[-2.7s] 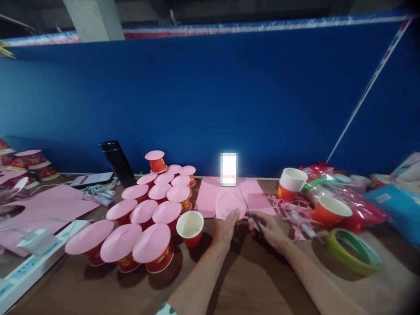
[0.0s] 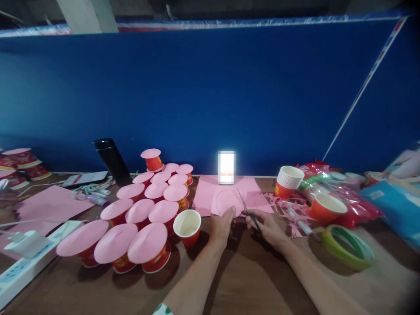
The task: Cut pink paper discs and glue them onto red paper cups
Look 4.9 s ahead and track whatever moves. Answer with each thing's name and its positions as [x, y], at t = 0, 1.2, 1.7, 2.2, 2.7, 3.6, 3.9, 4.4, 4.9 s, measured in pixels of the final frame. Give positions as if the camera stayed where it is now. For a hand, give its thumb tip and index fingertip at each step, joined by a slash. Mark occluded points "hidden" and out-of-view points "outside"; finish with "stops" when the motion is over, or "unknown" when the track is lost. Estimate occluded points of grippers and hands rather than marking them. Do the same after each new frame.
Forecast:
left hand: [235, 207]/[233, 208] [236, 207]/[234, 207] [236, 207]/[233, 207] [235, 207]/[235, 216] stops

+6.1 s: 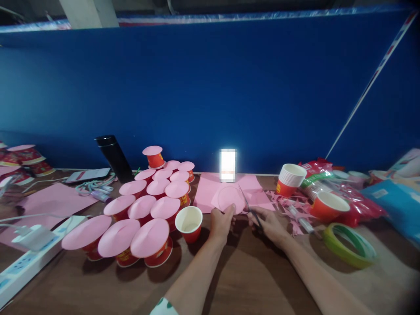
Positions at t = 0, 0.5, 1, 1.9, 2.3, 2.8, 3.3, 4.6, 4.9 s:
right hand: [247, 214]/[242, 211] [246, 214]/[243, 211] [247, 214]/[243, 211] [247, 214]/[243, 211] [247, 214]/[243, 210] [247, 214]/[244, 213] [246, 216]/[243, 212] [246, 212]/[256, 212] [245, 211]/[255, 215]

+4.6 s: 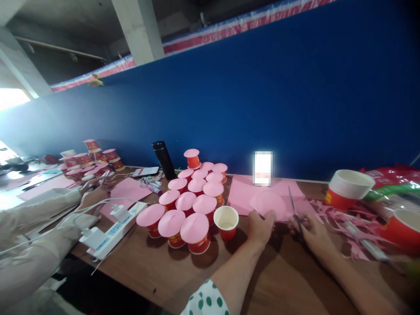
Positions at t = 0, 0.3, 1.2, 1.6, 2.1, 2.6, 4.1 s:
left hand: [274, 212]/[273, 220] [273, 212]/[271, 218] [273, 213]/[268, 220] [272, 213]/[267, 218] [274, 213]/[269, 217] [272, 211]/[269, 217] [272, 206]/[267, 211]
right hand: [286, 219]/[298, 221] [285, 218]/[298, 225] [286, 217]/[293, 224] [286, 216]/[295, 224] [287, 217]/[298, 221] [288, 217]/[299, 221] [285, 222]/[284, 216]

